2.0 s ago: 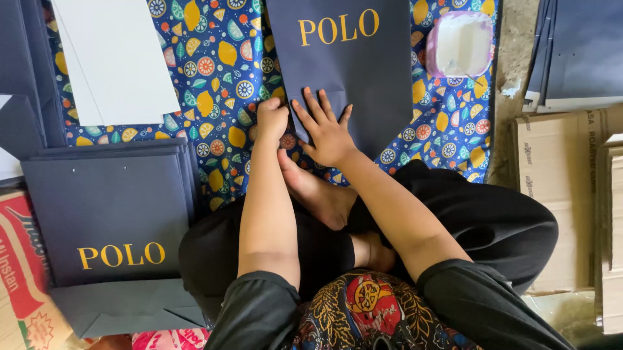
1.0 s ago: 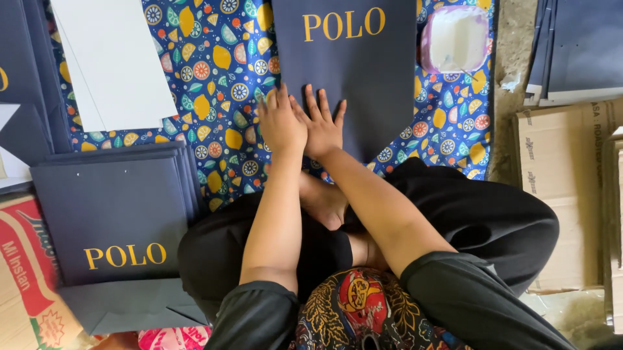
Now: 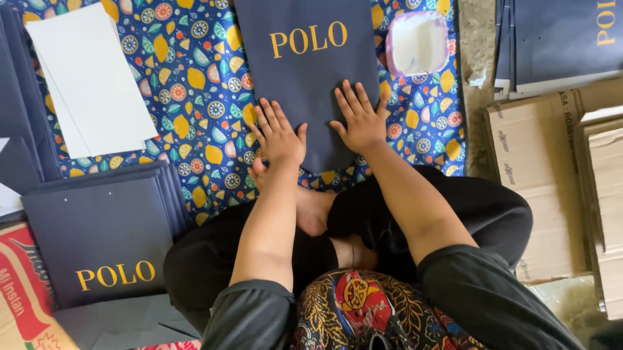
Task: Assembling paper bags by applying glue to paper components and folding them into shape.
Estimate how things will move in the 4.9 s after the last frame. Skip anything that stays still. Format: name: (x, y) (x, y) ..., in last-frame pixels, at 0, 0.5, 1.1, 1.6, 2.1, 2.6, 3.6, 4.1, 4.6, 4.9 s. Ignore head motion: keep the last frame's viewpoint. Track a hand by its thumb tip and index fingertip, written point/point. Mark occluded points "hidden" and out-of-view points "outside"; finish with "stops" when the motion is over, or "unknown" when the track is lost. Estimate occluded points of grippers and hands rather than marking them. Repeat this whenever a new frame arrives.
navy POLO paper bag: (312, 70) (302, 68) (296, 73) stops
left hand: (304, 125)/(273, 104) (319, 113)/(297, 85) (343, 103)/(325, 80) (346, 104)/(328, 85) (335, 103)/(316, 85) (340, 101)/(325, 84) (340, 106)/(330, 81) (351, 130)/(356, 130) (345, 165)/(328, 149) (354, 153)/(340, 139)
right hand: (330, 122)/(337, 89) (378, 114)/(368, 83) (360, 117)/(356, 100) (363, 105)/(360, 103) (364, 102)/(363, 100) (364, 100)/(367, 95) (369, 101)/(367, 104) (350, 115)/(363, 109) (370, 98)/(368, 84) (372, 105)/(370, 102)

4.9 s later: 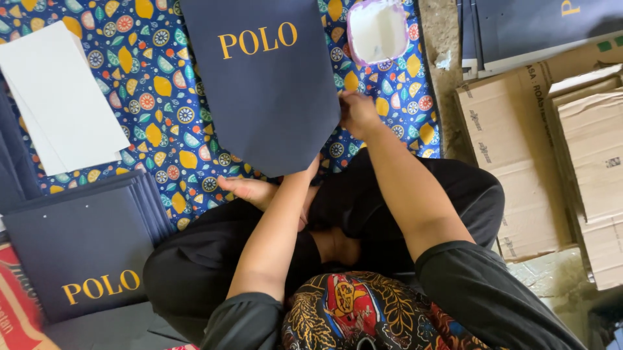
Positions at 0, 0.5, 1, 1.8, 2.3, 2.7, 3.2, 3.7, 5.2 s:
navy POLO paper bag: (263, 69) (264, 68) (266, 67) (265, 63) (266, 61) (266, 65) (258, 59) stops
left hand: (327, 142)/(313, 130) (328, 137)/(321, 129) (325, 132)/(324, 125) (317, 131)/(319, 123) (309, 128)/(311, 121) (344, 152)/(337, 131) (311, 132)/(316, 138) stops
right hand: (344, 93)/(342, 90) (352, 76)/(334, 89) (325, 80)/(317, 92) (320, 83)/(323, 88) (328, 73)/(324, 86) (321, 98)/(333, 90) (318, 113)/(325, 113) (324, 100)/(329, 103) (315, 84)/(319, 85)

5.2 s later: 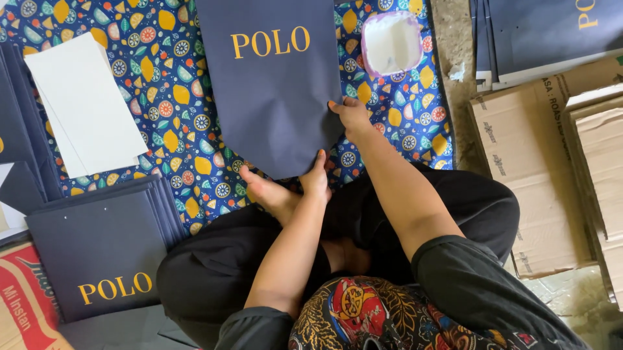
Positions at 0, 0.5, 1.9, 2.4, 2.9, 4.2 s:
left hand: (323, 149)/(324, 154) (327, 150)/(322, 155) (338, 136)/(331, 113) (332, 123)/(327, 104) (334, 122)/(324, 99) (336, 182)/(320, 161)
right hand: (327, 101)/(331, 101) (328, 108)/(337, 104) (350, 114)/(343, 112) (338, 109)/(342, 103) (334, 96)/(328, 89) (321, 115)/(317, 94)

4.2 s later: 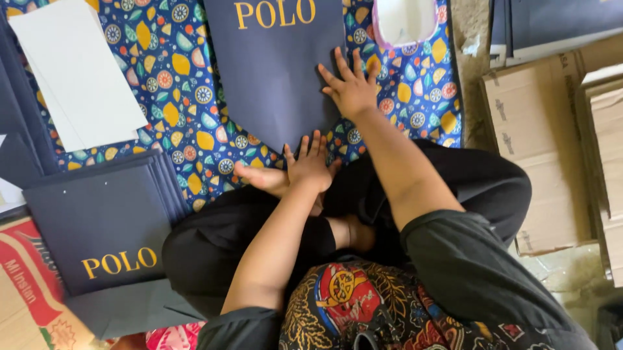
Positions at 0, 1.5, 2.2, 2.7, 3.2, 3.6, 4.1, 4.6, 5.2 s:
navy POLO paper bag: (279, 47) (279, 37) (282, 36) (282, 35) (282, 34) (280, 33) (278, 32) stops
left hand: (339, 158)/(322, 137) (240, 137)/(241, 95) (244, 74)/(235, 77) (242, 64)/(217, 59) (280, 71)/(258, 43) (281, 68)/(273, 41) (281, 61)/(231, 48) stops
right hand: (323, 87)/(319, 65) (348, 101)/(336, 84) (338, 71)/(353, 31) (336, 48)/(355, 22) (321, 54)/(322, 27) (295, 61)/(292, 35) (287, 48)/(300, 17) (277, 15)/outside (268, 3)/outside

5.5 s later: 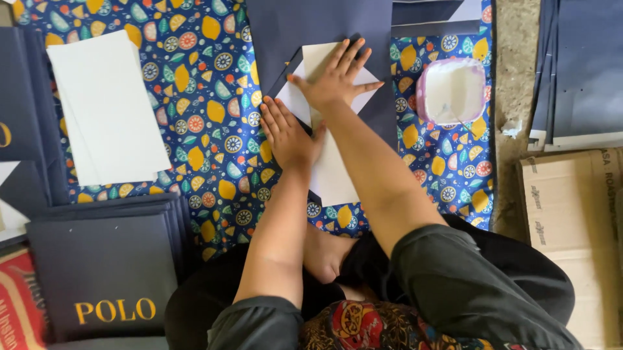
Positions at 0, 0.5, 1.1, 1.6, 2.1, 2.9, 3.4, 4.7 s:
left hand: (325, 122)/(275, 101) (326, 119)/(277, 101) (326, 118)/(278, 99) (322, 119)/(288, 97) (311, 118)/(288, 98) (317, 116)/(290, 97) (308, 115)/(278, 98) (377, 133)/(364, 104)
right hand: (287, 74)/(349, 41) (308, 40)/(361, 35) (366, 107)/(380, 76) (356, 112)/(359, 85) (326, 123)/(362, 82) (357, 123)/(373, 91) (376, 121)/(374, 96) (408, 152)/(403, 146)

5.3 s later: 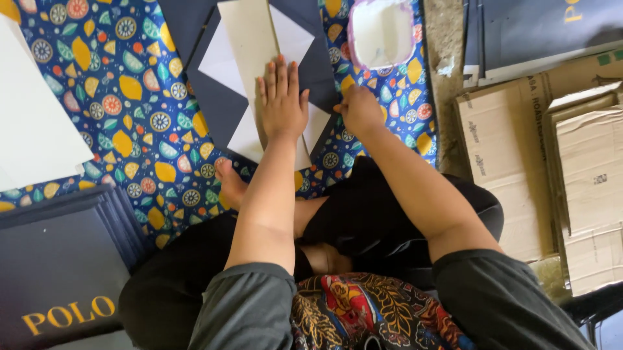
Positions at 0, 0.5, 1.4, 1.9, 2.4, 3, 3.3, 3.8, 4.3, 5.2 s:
navy POLO paper bag: (254, 54) (253, 54) (251, 51) (251, 52) (251, 51) (262, 66) (261, 61) (253, 65) (251, 56) (260, 43)
left hand: (307, 90)/(294, 62) (308, 93)/(305, 66) (315, 99)/(296, 65) (305, 89)/(296, 64) (308, 89)/(297, 63) (242, 147)/(228, 126) (238, 137)/(218, 117) (264, 176)/(211, 130) (270, 182)/(216, 120) (219, 67)/(204, 32)
right hand: (341, 105)/(348, 108) (332, 106)/(350, 95) (318, 100)/(315, 71) (311, 120)/(309, 86) (320, 163)/(315, 110) (312, 165)/(316, 114) (315, 131)/(317, 109) (301, 165)/(312, 115) (303, 171)/(314, 115) (309, 48)/(315, 22)

